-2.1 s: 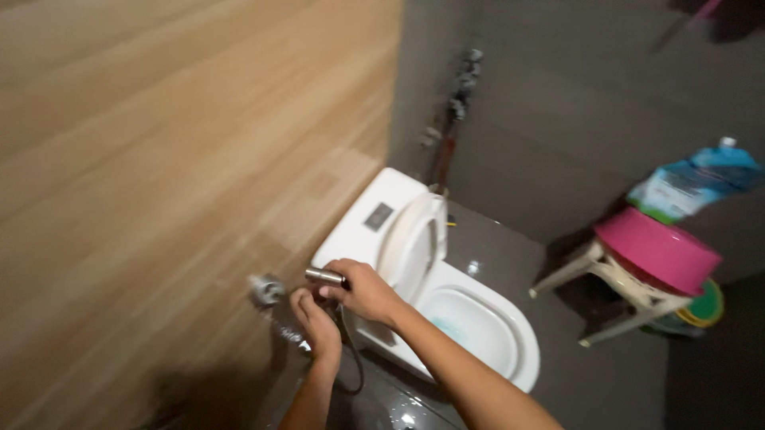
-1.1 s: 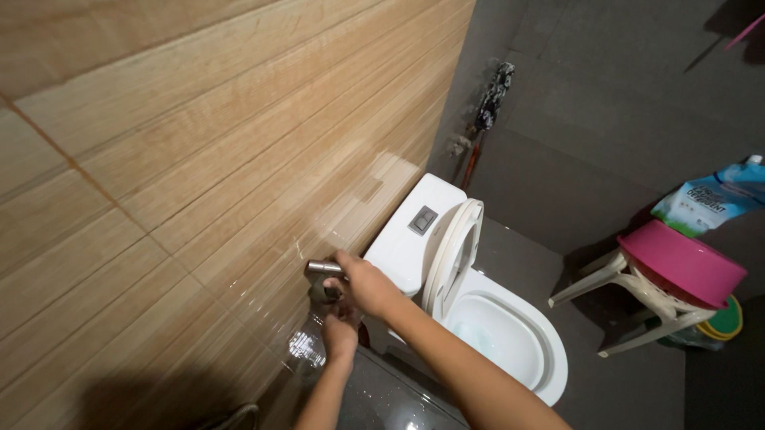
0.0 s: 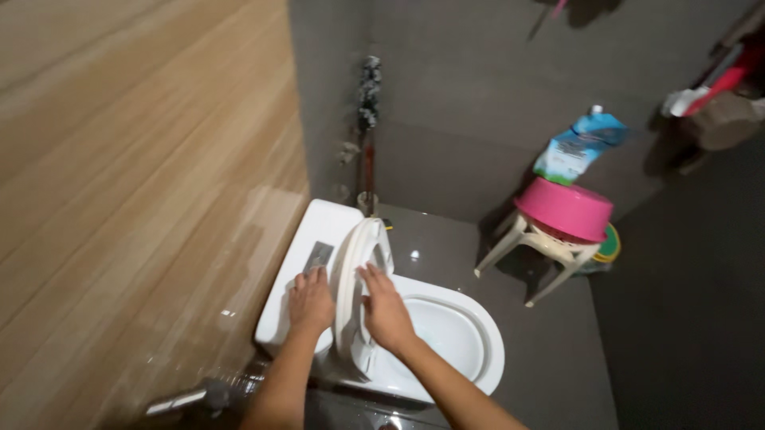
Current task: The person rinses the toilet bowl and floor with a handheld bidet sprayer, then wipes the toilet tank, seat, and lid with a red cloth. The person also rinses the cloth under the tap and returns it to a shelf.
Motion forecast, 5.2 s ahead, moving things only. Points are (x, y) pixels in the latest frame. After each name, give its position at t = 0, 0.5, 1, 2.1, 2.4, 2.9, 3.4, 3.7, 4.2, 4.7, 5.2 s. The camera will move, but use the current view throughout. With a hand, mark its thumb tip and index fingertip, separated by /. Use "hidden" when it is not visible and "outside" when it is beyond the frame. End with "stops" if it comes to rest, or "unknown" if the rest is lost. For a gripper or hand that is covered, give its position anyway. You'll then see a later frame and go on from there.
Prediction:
left hand: (326, 298)/(322, 270) (313, 278)/(313, 275) (309, 278)/(310, 284) (309, 274)/(311, 271) (312, 277)/(313, 271) (303, 282)/(304, 287) (307, 281)/(308, 283) (306, 284)/(312, 275) (303, 303)/(312, 272) (343, 319)/(346, 289) (435, 360)/(437, 340)
right hand: (368, 301)/(363, 269) (366, 303)/(370, 275) (369, 317)/(374, 289) (384, 342)/(385, 318) (382, 344)/(381, 319) (381, 341)/(382, 318) (383, 345)/(383, 321) (386, 354)/(388, 327) (419, 372)/(421, 345) (480, 384)/(482, 360) (526, 396)/(523, 369)

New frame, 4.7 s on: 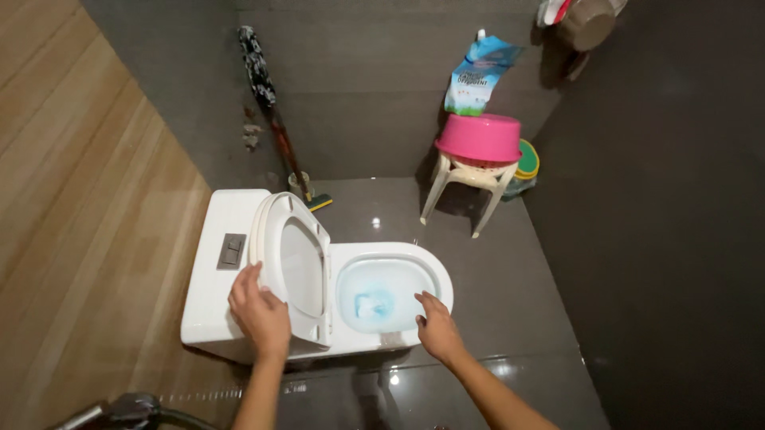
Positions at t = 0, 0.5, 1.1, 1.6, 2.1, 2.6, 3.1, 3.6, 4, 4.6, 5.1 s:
red cloth: (563, 11) (563, 11) (563, 11) (563, 11) (563, 11) (563, 11) (563, 11) outside (566, 13) (571, 39) (522, 134)
left hand: (265, 295)/(260, 265) (365, 307)/(364, 289) (376, 322)/(372, 310) (389, 315)/(387, 303) (454, 253)/(451, 240) (556, 131)/(554, 113) (592, 25)/(596, 9) outside (552, 0)/outside (555, 22)/(549, 23) (500, 113)/(498, 113)
right hand: (419, 317)/(417, 296) (457, 314)/(452, 292) (478, 311)/(469, 294) (480, 311)/(472, 291) (513, 258)/(507, 242) (587, 133)/(585, 116) (611, 25)/(611, 19) (557, 0)/outside outside (597, 1)/outside (537, 96)/(530, 107)

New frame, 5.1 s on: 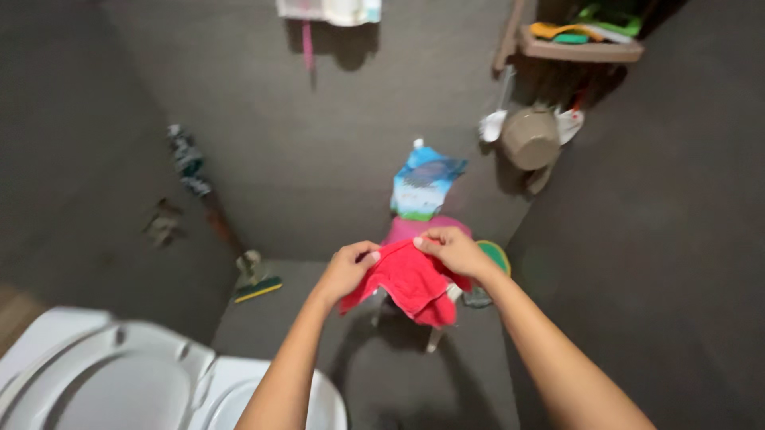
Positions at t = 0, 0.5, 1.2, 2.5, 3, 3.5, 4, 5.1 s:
red cloth: (409, 279) (317, 367) outside outside outside outside outside outside
white toilet lid: (102, 388) (102, 388) (102, 388) (223, 407) (259, 409) stops
left hand: (376, 254)/(379, 252) (289, 359)/(288, 341) outside outside outside outside outside outside
right hand: (417, 242)/(414, 251) (301, 398)/(310, 369) outside outside outside outside outside/(68, 420) outside

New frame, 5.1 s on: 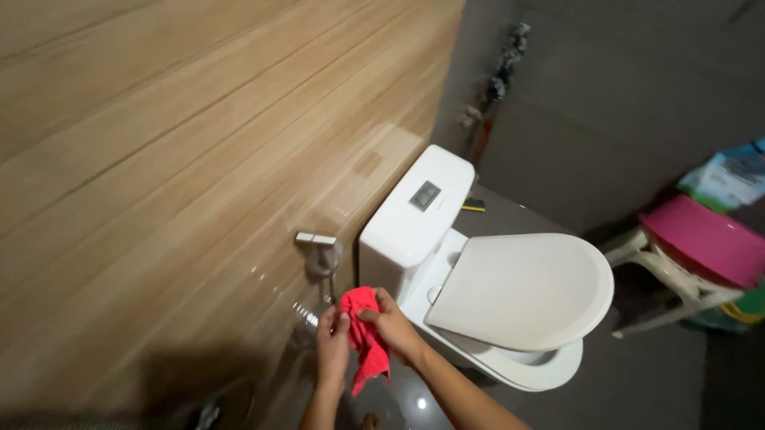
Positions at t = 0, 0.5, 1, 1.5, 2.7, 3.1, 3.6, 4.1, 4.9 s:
red cloth: (365, 334) outside outside outside (280, 418) outside (261, 410) outside (311, 396)
chrome tap handle with blue cap: hidden (181, 421) (181, 421) (180, 425) (213, 385) (213, 385) (213, 385) (173, 428) outside
left hand: (343, 315)/(340, 305) (277, 415)/(273, 402) (264, 407)/(259, 397) (267, 395)/(263, 386) outside/(269, 411) (244, 423)/(258, 407) (235, 422)/(267, 398) (238, 410)/(255, 393) (309, 354)/(322, 363)
right hand: (363, 312)/(360, 300) outside/(205, 423) outside/(166, 423) outside (302, 384)/(302, 393) (260, 401)/(243, 407) (242, 412)/(269, 397) outside (333, 361)/(279, 380)

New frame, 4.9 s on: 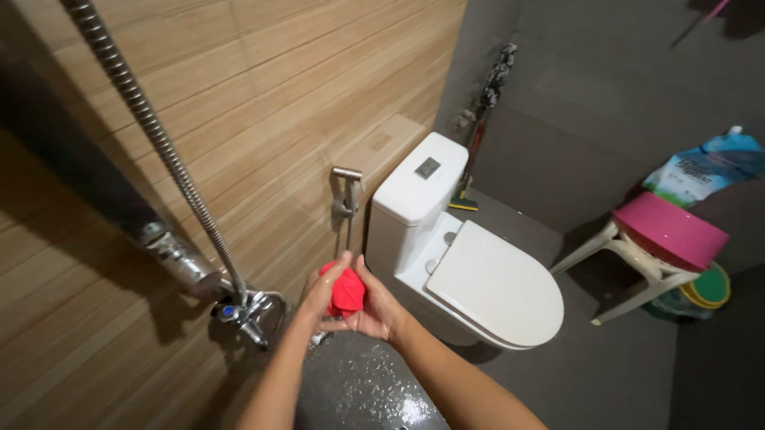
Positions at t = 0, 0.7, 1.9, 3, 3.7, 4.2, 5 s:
red cloth: (343, 290) (355, 271) (371, 268) (408, 274) (446, 225) (429, 200) (439, 181)
left hand: (342, 260)/(350, 273) (364, 222)/(373, 236) (379, 211)/(388, 225) (391, 233)/(402, 239) (433, 234)/(430, 223) (388, 203)/(385, 196) (399, 197)/(397, 184)
right hand: (363, 257)/(320, 275) (335, 287)/(346, 282) (350, 274)/(362, 273) (391, 282)/(412, 260) (452, 208)/(450, 220) (417, 208)/(422, 200) (425, 193)/(430, 184)

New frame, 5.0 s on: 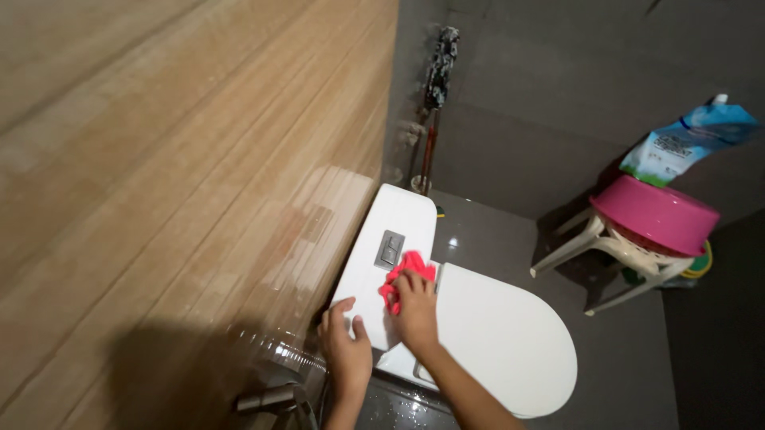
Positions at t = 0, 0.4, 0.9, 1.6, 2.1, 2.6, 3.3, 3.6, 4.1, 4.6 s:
red cloth: (408, 278) (406, 244) (386, 207) (423, 267) (362, 287) (381, 291) (364, 285) (408, 297) (431, 221) (427, 256)
left hand: (358, 321)/(351, 303) (376, 288)/(371, 266) (395, 273)/(379, 250) (365, 293)/(357, 266) (349, 304)/(340, 291) (352, 307)/(353, 297) (343, 333)/(339, 303) (381, 309)/(379, 294) (406, 276)/(395, 257) (399, 272)/(389, 254)
right hand: (393, 299)/(396, 286) (385, 265)/(390, 246) (381, 217)/(376, 201) (417, 278)/(417, 260) (358, 326)/(347, 312) (383, 311)/(380, 297) (344, 309)/(334, 295) (397, 304)/(388, 293) (427, 217)/(427, 201) (431, 248)/(433, 225)

